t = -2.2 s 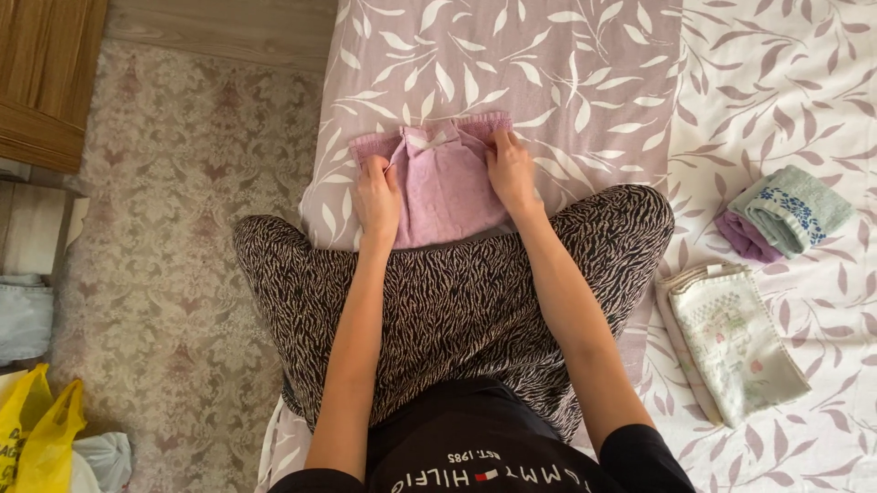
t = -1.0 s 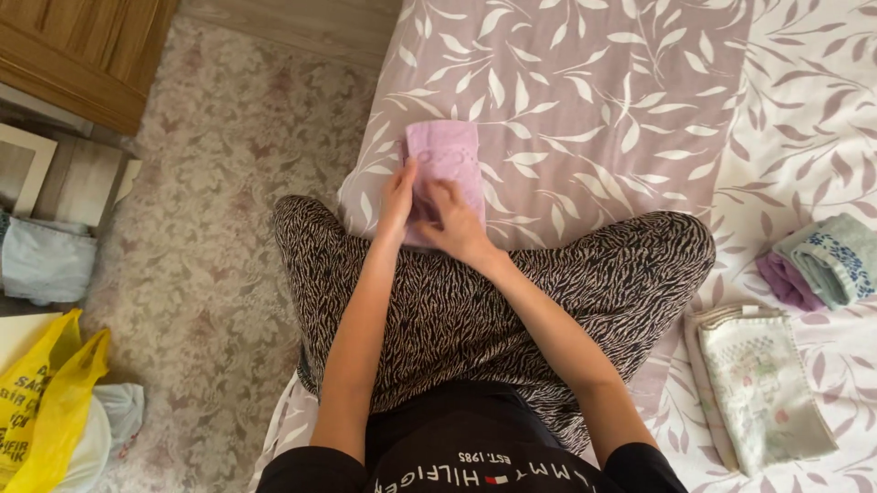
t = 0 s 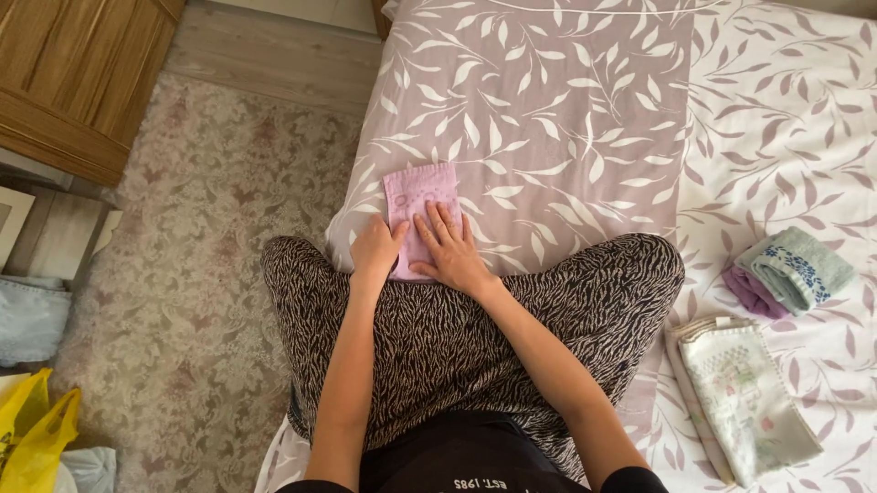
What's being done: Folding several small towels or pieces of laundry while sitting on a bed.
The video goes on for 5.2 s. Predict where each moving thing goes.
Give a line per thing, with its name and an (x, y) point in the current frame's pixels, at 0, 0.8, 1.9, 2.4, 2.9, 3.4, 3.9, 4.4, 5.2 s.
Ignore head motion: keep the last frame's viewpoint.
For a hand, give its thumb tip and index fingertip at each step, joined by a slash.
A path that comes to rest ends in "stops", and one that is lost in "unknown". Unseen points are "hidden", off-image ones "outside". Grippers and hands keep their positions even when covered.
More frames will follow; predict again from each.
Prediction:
light pink towel: (422, 219) (441, 228) (764, 280) (822, 389) (782, 383) (842, 406) (839, 406) (755, 384) (757, 374)
left hand: (407, 225)/(380, 227) (426, 213)/(422, 191) (772, 226)/(775, 196) (876, 326)/(860, 315) (809, 340)/(793, 320) outside (855, 360)/(852, 343) (758, 342)/(752, 328) (745, 384)/(772, 356)
right hand: (411, 271)/(417, 214) (435, 236)/(469, 178) (847, 307)/(834, 298) outside (850, 427)/(847, 430) outside (865, 424)/(869, 415) (821, 425)/(848, 433) (767, 383)/(816, 390)

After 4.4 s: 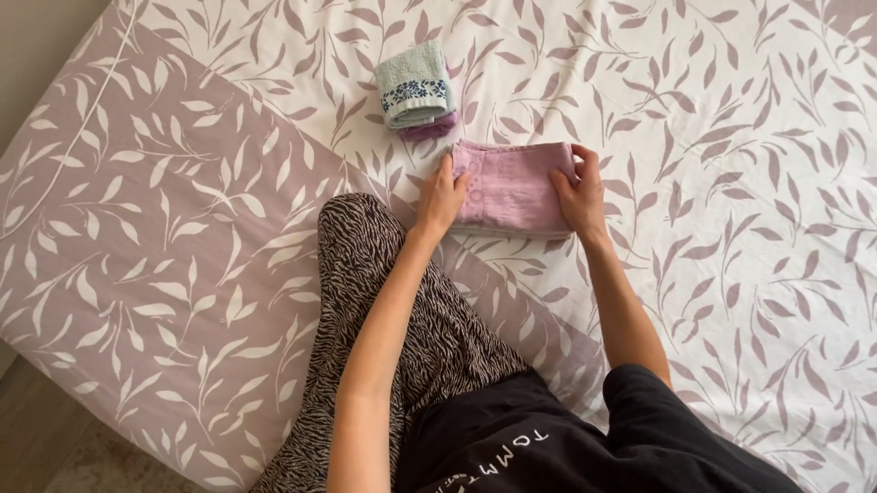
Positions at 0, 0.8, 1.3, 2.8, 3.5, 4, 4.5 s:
mint towel with blue floral border: (414, 85) (414, 85) (399, 84) (212, 348) (202, 367) (228, 334) (244, 310)
left hand: (470, 171)/(461, 163) (504, 202)/(492, 160) (479, 189)/(473, 170) (224, 383)/(189, 400) (194, 422)/(170, 428) (193, 411)/(176, 417) (167, 340)/(151, 352)
right hand: (557, 167)/(576, 142) (500, 196)/(525, 152) (392, 136)/(384, 62) (245, 392)/(210, 351) (264, 402)/(212, 414) (288, 290)/(291, 293) (225, 272)/(221, 231)

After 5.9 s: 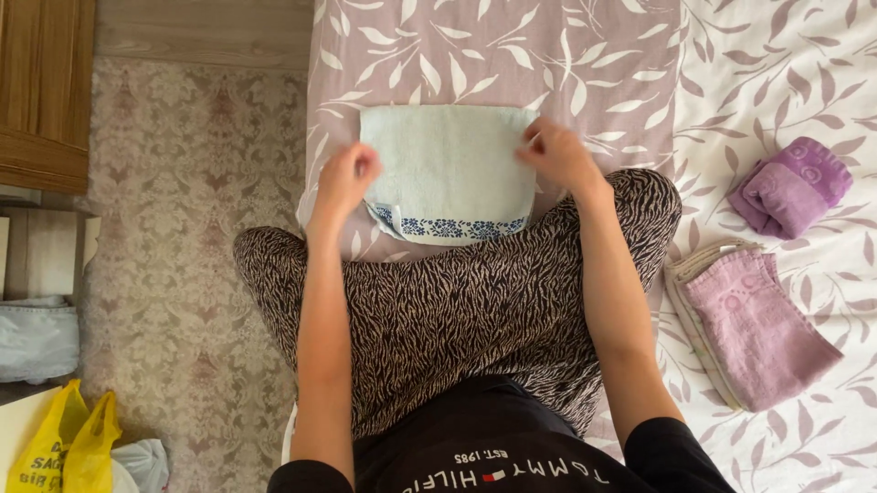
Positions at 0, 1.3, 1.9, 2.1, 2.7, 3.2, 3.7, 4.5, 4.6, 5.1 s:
mint towel with blue floral border: (447, 173) (440, 131) (441, 129) (441, 131) (443, 136) (443, 145) (442, 149) (440, 151) (441, 150) (445, 179)
left hand: (383, 172)/(378, 160) (373, 132)/(350, 114) (362, 133)/(357, 143) (384, 172)/(358, 156) (391, 181)/(365, 154) (451, 214)/(441, 181) (461, 220)/(446, 184) (415, 152)/(423, 136) (407, 141)/(418, 124) (392, 143)/(400, 125)
right hand: (518, 154)/(529, 139) (506, 138)/(532, 101) (518, 146)/(526, 135) (517, 169)/(529, 145) (517, 169)/(545, 130) (486, 214)/(464, 180) (470, 201)/(461, 178) (483, 159)/(476, 162) (525, 131)/(506, 148) (530, 128)/(491, 123)

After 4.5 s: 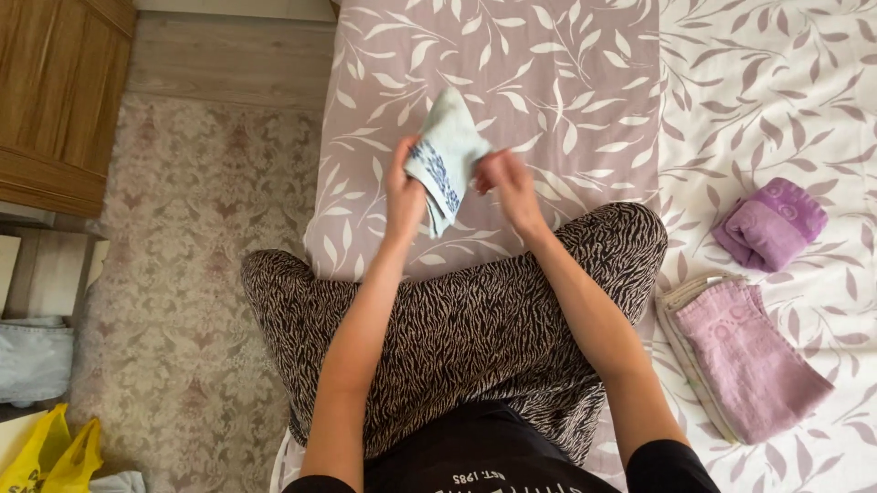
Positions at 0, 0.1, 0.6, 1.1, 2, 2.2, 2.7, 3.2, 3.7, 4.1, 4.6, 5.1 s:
mint towel with blue floral border: (447, 157) (448, 155) (451, 181) (440, 189) (436, 188) (440, 189) (439, 187) (442, 182) (619, 187) (864, 309) (780, 323) (772, 318)
left hand: (424, 159)/(432, 144) (418, 147)/(429, 131) (406, 144)/(415, 128) (373, 163)/(381, 156) (371, 197)/(394, 167) (372, 202)/(410, 185) (392, 232)/(391, 175) (400, 179)/(379, 165) (560, 161)/(559, 137) (768, 235)/(802, 242) (720, 270)/(739, 277) (769, 336)/(798, 301)
right hand: (486, 165)/(480, 170) (524, 141)/(507, 158) (529, 137)/(493, 136) (505, 145)/(492, 152) (477, 165)/(498, 154) (479, 174)/(499, 154) (481, 172)/(506, 154) (478, 162)/(494, 151) (704, 208)/(712, 185) outside (815, 399)/(813, 378) (776, 334)/(833, 329)

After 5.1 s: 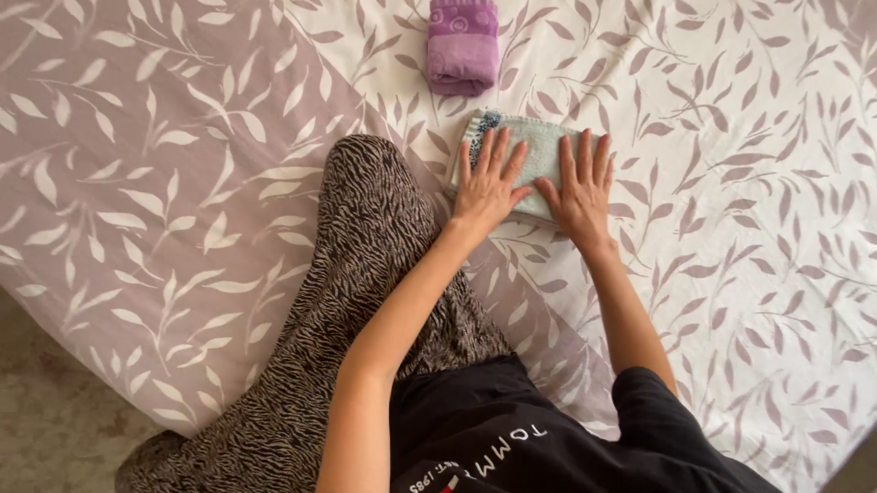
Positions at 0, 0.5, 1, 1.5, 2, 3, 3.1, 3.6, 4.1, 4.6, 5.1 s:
mint towel with blue floral border: (529, 164) (548, 175) stops
purple towel: (462, 47) (462, 47) (437, 23) (227, 205) (195, 338) (229, 341) (227, 336) (235, 330) (223, 303) (221, 307) (213, 308)
left hand: (533, 186)/(527, 139) (447, 170)/(465, 145) (256, 197)/(263, 190) (206, 280)/(178, 244) (138, 366)/(124, 346) (253, 372)/(257, 367) (210, 366)/(211, 366) (161, 395)/(141, 378) (167, 332)/(156, 330) (154, 336)/(144, 344) (240, 315)/(178, 311)
right hand: (537, 179)/(567, 137) (463, 64)/(498, 4) (452, 17)/outside (225, 191)/(217, 151) (198, 273)/(208, 250) (216, 258)/(216, 254) (218, 277)/(214, 253) (237, 259)/(243, 244) (233, 253)/(234, 229) (246, 259)/(255, 242) (261, 273)/(272, 233)

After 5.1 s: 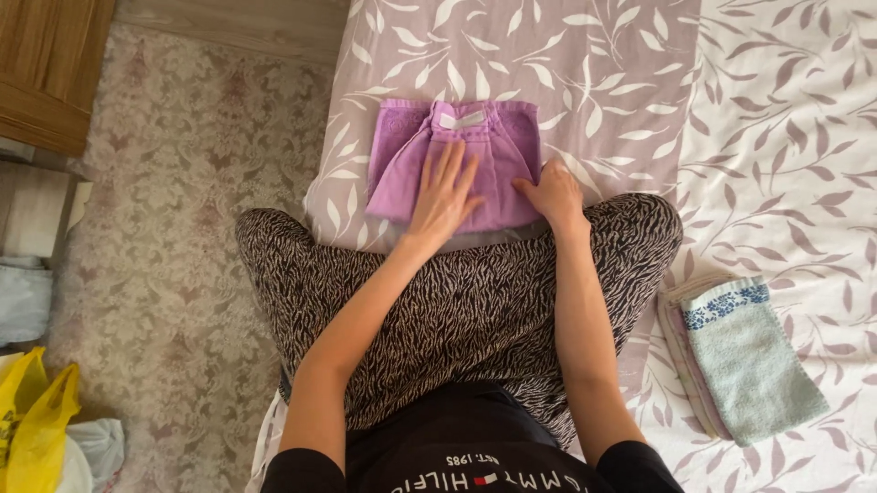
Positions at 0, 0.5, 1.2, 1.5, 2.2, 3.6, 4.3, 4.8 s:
purple towel: (455, 164) (441, 163) (419, 165) (421, 164) (423, 157) (547, 196) (811, 374) (777, 373)
left hand: (483, 193)/(475, 148) (463, 183)/(459, 154) (393, 168)/(387, 171) (392, 167)/(388, 151) (412, 171)/(403, 148) (483, 141)/(495, 155) (796, 332)/(795, 298) (767, 330)/(756, 308)
right hand: (513, 183)/(548, 170) (472, 172)/(485, 139) (419, 197)/(430, 156) (409, 217)/(415, 169) (432, 184)/(431, 163) (608, 213)/(626, 182) (869, 416)/(874, 423) (823, 410)/(852, 424)

